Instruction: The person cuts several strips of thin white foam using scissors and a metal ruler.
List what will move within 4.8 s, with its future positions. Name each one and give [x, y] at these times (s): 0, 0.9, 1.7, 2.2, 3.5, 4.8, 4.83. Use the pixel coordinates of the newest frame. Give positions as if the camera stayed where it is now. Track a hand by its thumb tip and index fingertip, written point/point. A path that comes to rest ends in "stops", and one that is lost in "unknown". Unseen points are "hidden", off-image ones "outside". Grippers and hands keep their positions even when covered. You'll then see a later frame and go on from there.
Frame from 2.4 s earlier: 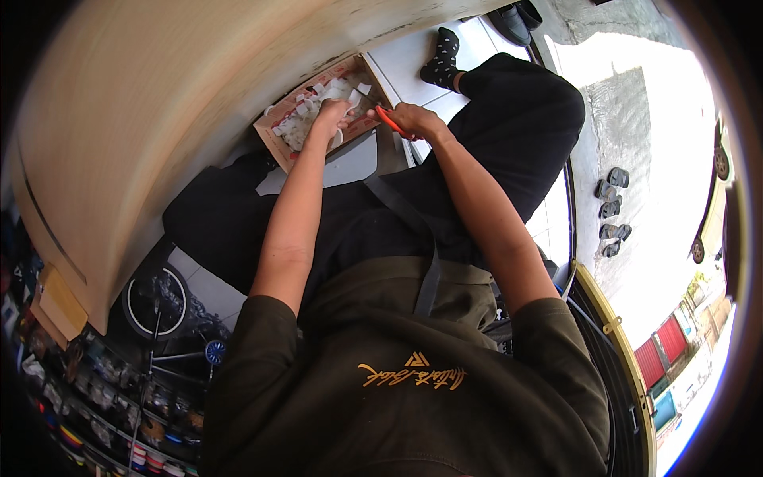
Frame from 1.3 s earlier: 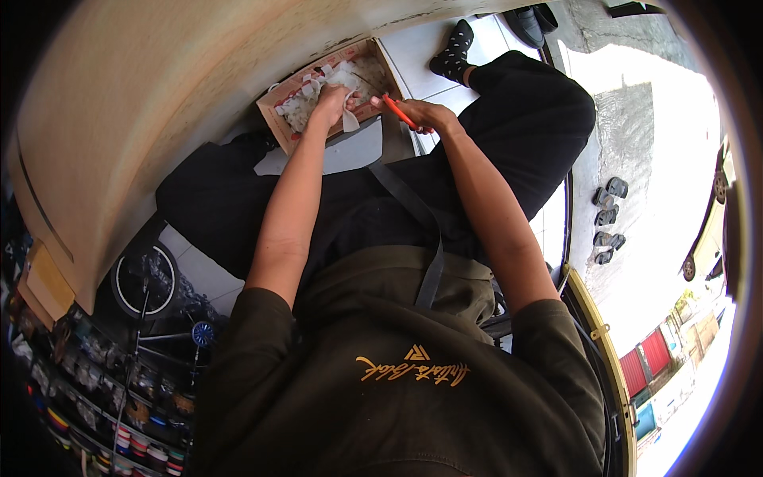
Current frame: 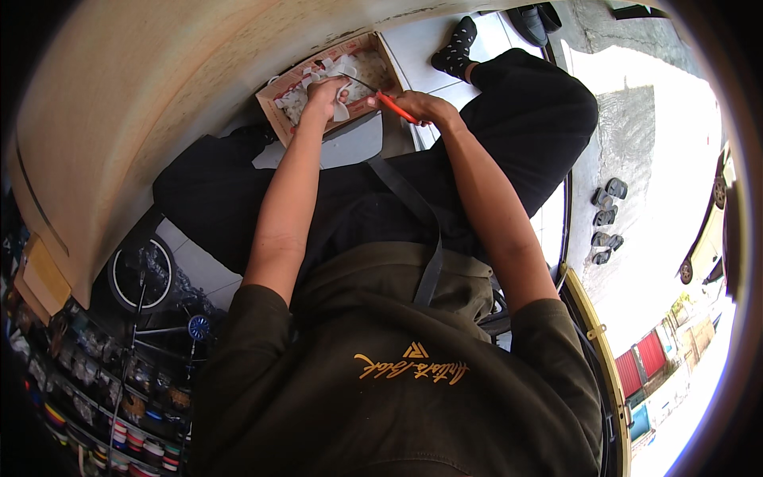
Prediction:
narrow white foam strip: [341, 105] [342, 100] [345, 90] [344, 89] [343, 85] [344, 79] [345, 79]
right hand: [368, 102]/[399, 119] [366, 102]/[390, 111] [368, 106]/[386, 108] [369, 104]/[384, 107] [371, 100]/[398, 107] stops

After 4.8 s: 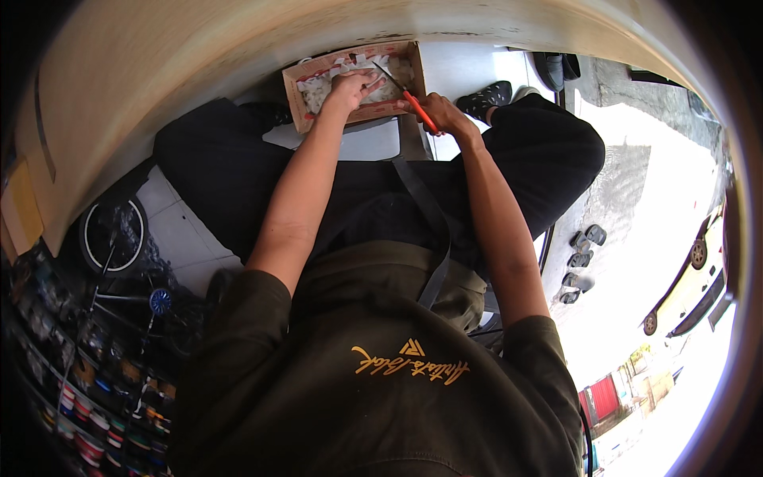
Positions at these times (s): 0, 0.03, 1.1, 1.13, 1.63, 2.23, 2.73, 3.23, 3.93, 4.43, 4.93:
narrow white foam strip: [372, 79] [373, 78] [373, 72] [373, 72] [370, 71] [366, 62] [365, 61] [366, 65] [376, 77] stops
left hand: [374, 73]/[372, 71] [373, 73]/[372, 71] [369, 72]/[366, 66] [368, 72]/[365, 66] [372, 71]/[366, 67] [368, 68]/[358, 62] [366, 64]/[357, 59] [368, 66]/[360, 62] [380, 74]/[377, 70] stops

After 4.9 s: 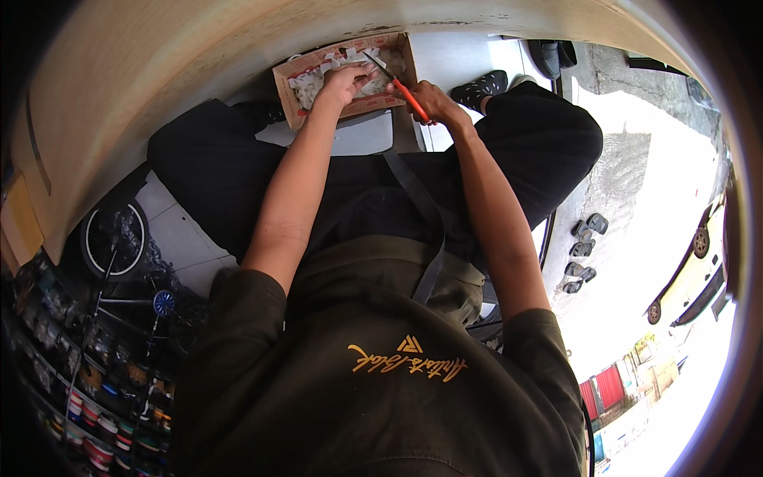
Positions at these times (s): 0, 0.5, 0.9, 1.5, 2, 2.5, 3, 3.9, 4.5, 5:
left hand: [370, 65]/[369, 64] [359, 59]/[354, 56] [362, 61]/[357, 59] [354, 64]/[351, 63] [358, 64]/[354, 61] [361, 72]/[359, 69] [316, 56]/[316, 60] [300, 48]/[284, 52] [297, 52]/[288, 53] [376, 78]/[376, 97]
right hand: [389, 94]/[413, 109] [385, 90]/[406, 112] [385, 91]/[409, 114] [384, 92]/[404, 116] [383, 93]/[404, 115] [386, 98]/[407, 112] [390, 92]/[415, 116] [394, 95]/[424, 122] [396, 95]/[424, 121] [396, 100]/[411, 108]

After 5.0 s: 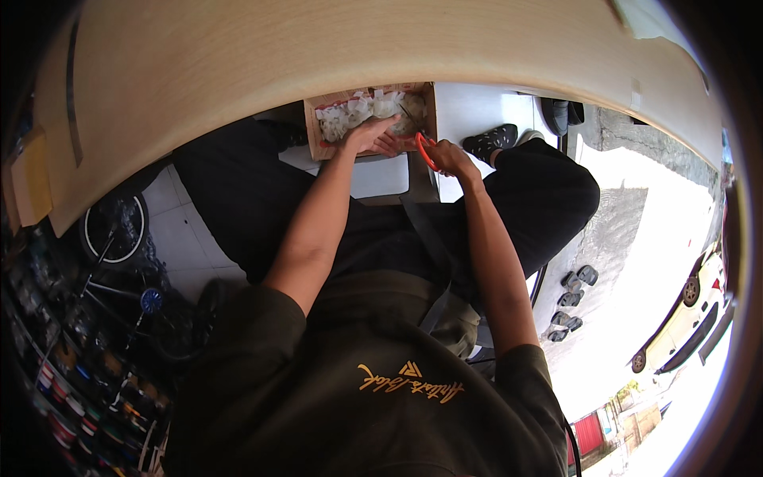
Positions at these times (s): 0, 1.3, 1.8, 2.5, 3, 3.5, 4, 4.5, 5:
orange-handled scissors: [418, 138] [397, 128] [401, 139] [401, 135] [395, 143] [512, 170] [625, 251] outside outside
left hand: [400, 121]/[397, 139] [403, 129]/[410, 139] [405, 135]/[410, 149] [407, 135]/[411, 145] [397, 142]/[395, 145] [505, 178]/[488, 161] [601, 253]/[592, 220] outside outside
right hand: [417, 145]/[427, 155] [580, 200]/[581, 220] [597, 183]/[591, 192] [561, 162]/[559, 166] [554, 155]/[558, 162] [482, 200]/[475, 196] [531, 231]/[559, 229] outside outside

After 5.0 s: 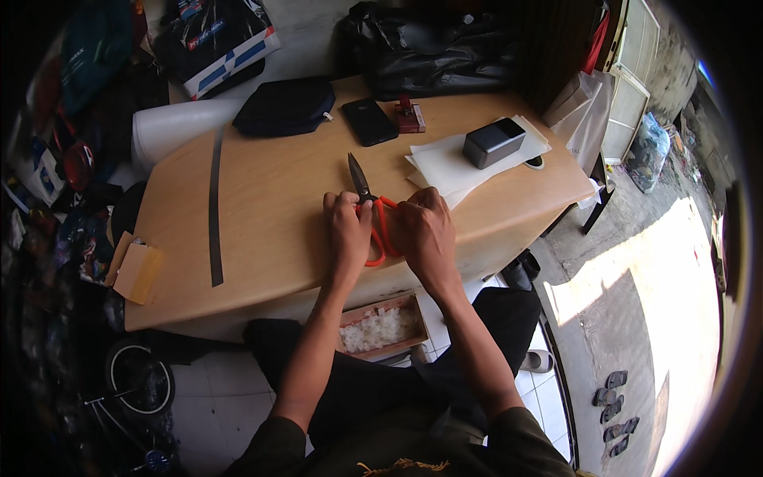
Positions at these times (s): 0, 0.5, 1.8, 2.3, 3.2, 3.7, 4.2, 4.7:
gray and black power bank: [495, 142] [495, 142] [456, 116] [455, 119] [472, 147] [482, 146] stops
wide white foam sheet: [455, 163] [455, 163] [476, 154] [476, 156] [344, 221] [290, 216] [279, 238] [292, 248]
left hand: [369, 202]/[359, 199] [391, 189]/[370, 181] [453, 186]/[448, 159] [445, 170]/[451, 153] [256, 224]/[263, 202] [242, 231]/[245, 209] [227, 172]/[220, 162] [261, 177]/[255, 173]
right hand: [402, 219]/[405, 217] [458, 177]/[456, 155] [468, 134]/[454, 104] [468, 137]/[451, 109] [488, 170]/[467, 131] [327, 250]/[326, 198] [323, 266]/[345, 296] [327, 286]/[352, 307]

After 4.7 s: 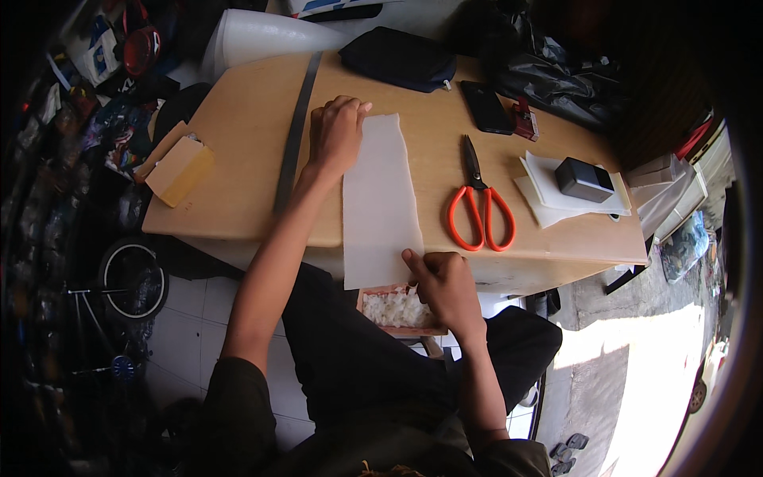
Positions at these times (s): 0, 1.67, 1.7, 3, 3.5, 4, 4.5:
wide white foam sheet: [379, 200] [377, 171] [376, 173] [395, 184] [375, 184] stops
long metal ruler: [294, 134] [349, 162] [349, 163] [349, 169] stops
left hand: [365, 114]/[358, 108] [360, 260]/[377, 237] [361, 259]/[377, 237] [355, 261]/[363, 242] [360, 264]/[369, 247] [355, 265]/[365, 249] [351, 268]/[361, 253]
right hand: [410, 254]/[422, 284] [402, 224]/[419, 248] [401, 224]/[420, 248] [402, 246]/[406, 271] [400, 242]/[411, 265] stops

